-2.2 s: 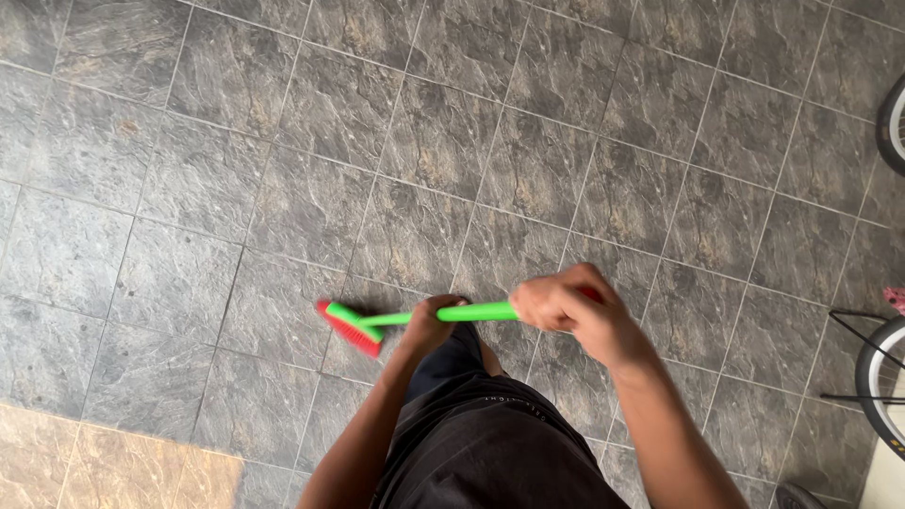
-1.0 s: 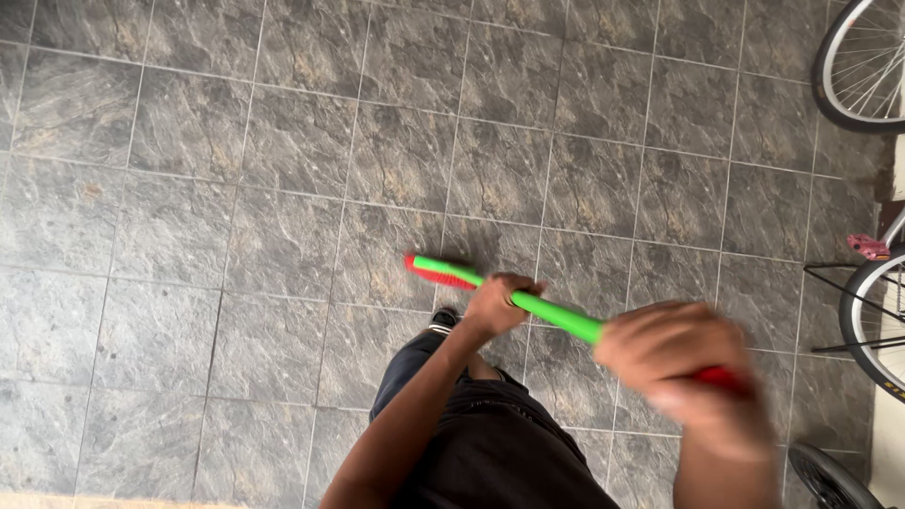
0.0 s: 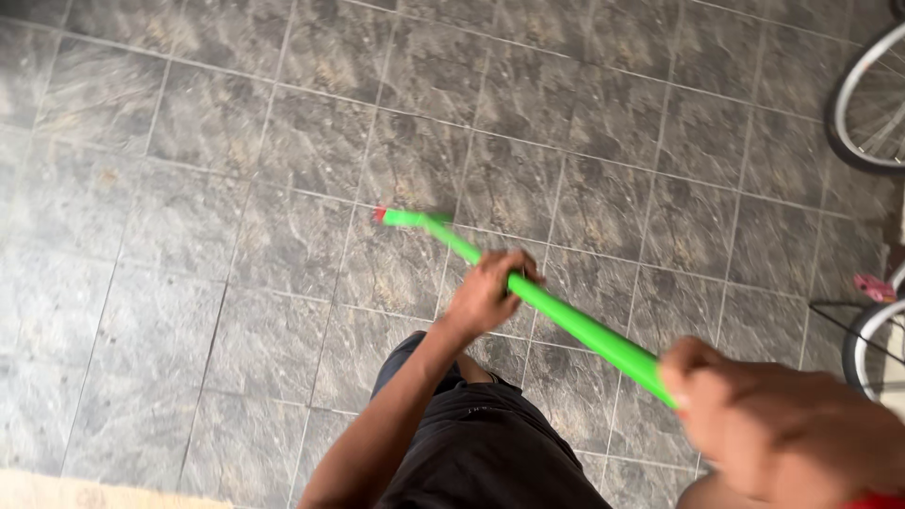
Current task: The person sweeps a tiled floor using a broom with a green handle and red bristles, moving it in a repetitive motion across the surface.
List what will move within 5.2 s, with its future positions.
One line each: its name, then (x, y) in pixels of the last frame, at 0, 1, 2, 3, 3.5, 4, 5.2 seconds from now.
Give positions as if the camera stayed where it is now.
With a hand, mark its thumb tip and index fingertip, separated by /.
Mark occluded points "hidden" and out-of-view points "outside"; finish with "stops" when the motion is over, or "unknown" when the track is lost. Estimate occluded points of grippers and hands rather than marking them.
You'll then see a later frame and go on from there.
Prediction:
green broom with red bristles: (520, 287) (471, 278) (341, 375) (269, 318) (41, 440) (54, 495) (44, 376)
left hand: (540, 284)/(531, 280) (495, 260)/(495, 262) (352, 373)/(356, 359) (340, 279)/(339, 275) (164, 383)/(167, 392) (155, 443)/(157, 443) (170, 339)/(169, 356)
right hand: (810, 483)/(782, 493) (569, 351)/(574, 364) (415, 299)/(426, 331) outside outside/(15, 457) outside/(31, 502) outside/(17, 347)

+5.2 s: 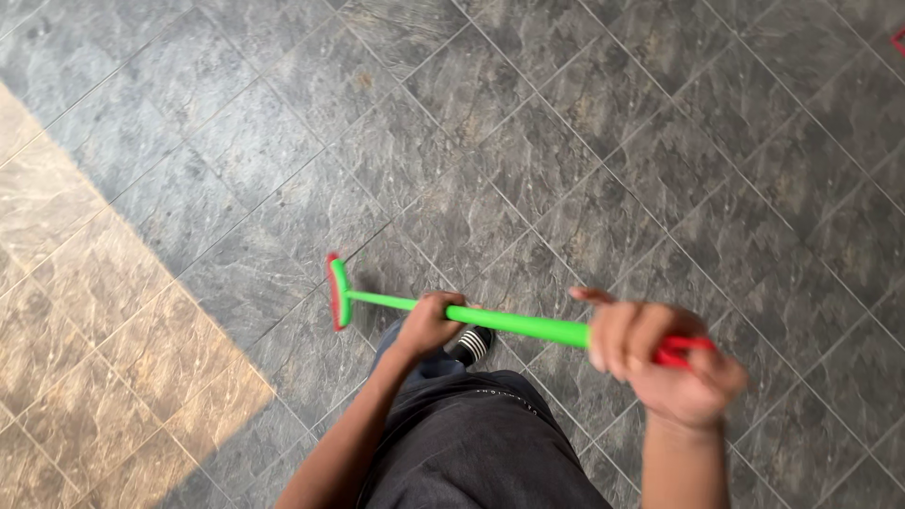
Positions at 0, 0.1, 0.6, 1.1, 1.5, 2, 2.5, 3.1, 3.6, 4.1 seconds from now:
green broom with red bristles: (457, 312) (408, 304) (327, 268) (366, 185) (300, 164) (191, 217) (271, 147) (301, 131) (294, 229) (465, 188)
left hand: (478, 309)/(458, 316) (425, 300)/(411, 309) (360, 265)/(359, 265) (435, 208)/(437, 212) (379, 204)/(379, 204) (240, 236)/(245, 233) (347, 177)/(350, 175) (383, 179)/(387, 180) (329, 249)/(326, 251) (503, 217)/(501, 217)
right hand: (700, 342)/(647, 375) (586, 282)/(560, 312) (380, 268)/(400, 290) (223, 233)/(248, 238) (239, 165)/(311, 221) (215, 171)/(223, 188) (217, 133)/(223, 157) (162, 115)/(230, 193) (372, 165)/(362, 190) (556, 194)/(558, 231)

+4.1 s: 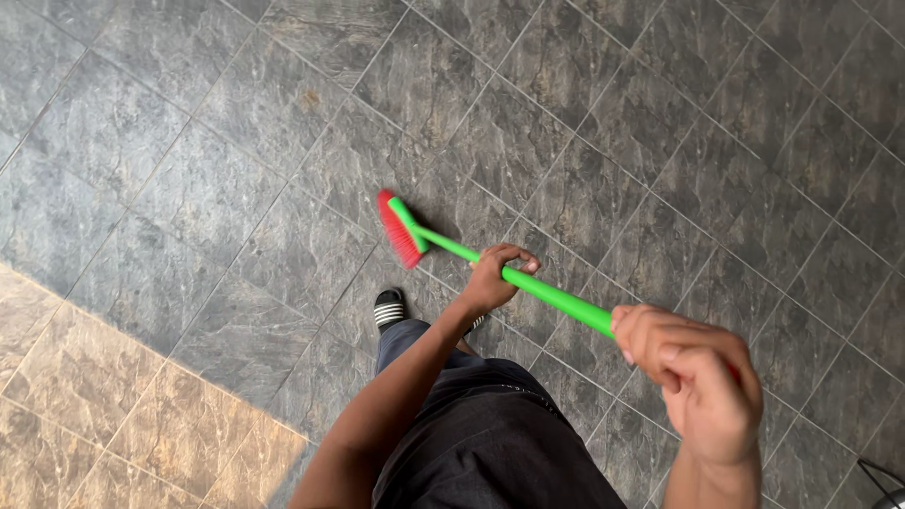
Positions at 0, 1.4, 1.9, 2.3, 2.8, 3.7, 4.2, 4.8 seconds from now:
green broom with red bristles: (513, 276) (224, 275) (276, 176) (347, 149) (250, 186) (404, 200) (407, 177) (261, 238)
left hand: (536, 268)/(532, 266) (247, 287)/(255, 280) (323, 199)/(335, 197) (420, 176)/(426, 175) (330, 217)/(327, 211) (460, 214)/(458, 211) (464, 200)/(447, 198) (301, 248)/(294, 255)
right hand: (677, 349)/(684, 385) (275, 235)/(293, 259) (333, 159)/(328, 204) (177, 196)/(198, 211) (340, 153)/(369, 189) (452, 239)/(478, 276) (348, 312)/(394, 312) (341, 159)/(342, 190)

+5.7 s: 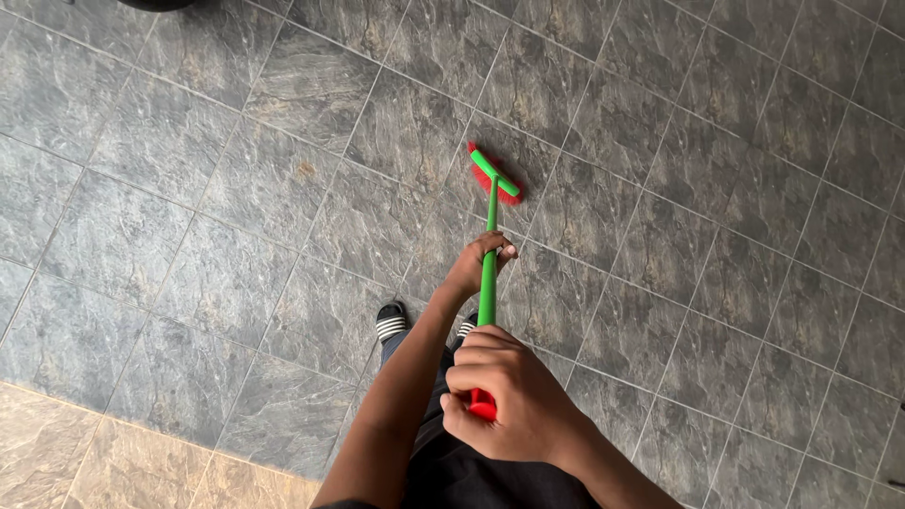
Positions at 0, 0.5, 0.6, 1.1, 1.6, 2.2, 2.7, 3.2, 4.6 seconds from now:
green broom with red bristles: (489, 266) (461, 282) (419, 285) (278, 303) (333, 248) (262, 266) (185, 281) (289, 171) (404, 245)
left hand: (517, 253)/(512, 253) (474, 264)/(468, 266) (429, 272)/(426, 270) (306, 296)/(305, 289) (391, 236)/(397, 240) (337, 267)/(337, 273) (230, 276)/(228, 275) (364, 183)/(368, 180) (441, 253)/(447, 252)
right hand: (444, 402)/(477, 406) (649, 272)/(646, 308) (582, 230)/(584, 271) (321, 228)/(343, 257) (262, 270)/(292, 303) (356, 213)/(363, 268) (224, 241)/(245, 268) (233, 200)/(241, 233) (377, 336)/(369, 353)

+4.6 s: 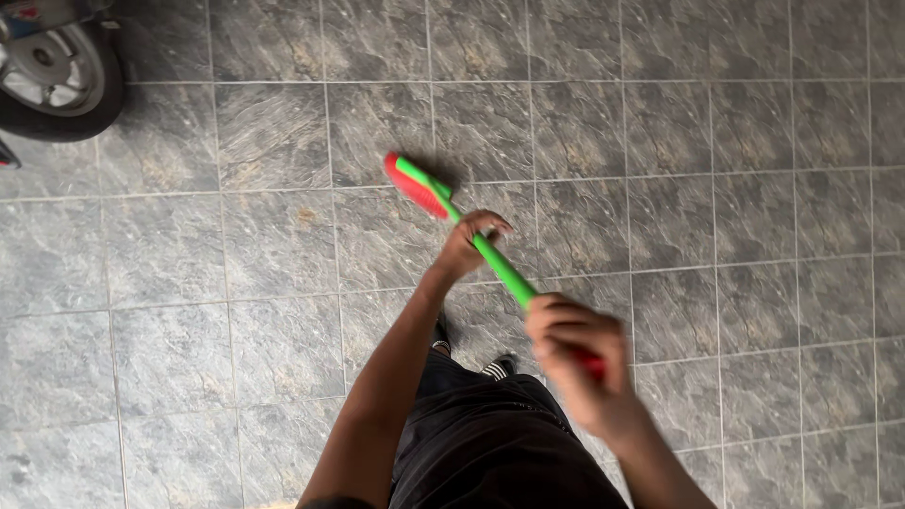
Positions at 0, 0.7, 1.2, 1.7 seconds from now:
green broom with red bristles: (484, 246) (644, 391) (576, 327) (636, 296)
left hand: (501, 236)/(508, 232) (629, 383)/(624, 385) (563, 307)/(552, 304) (544, 306)/(534, 273)
right hand: (540, 343)/(538, 360) outside (635, 482)/(667, 498) (615, 383)/(637, 403)

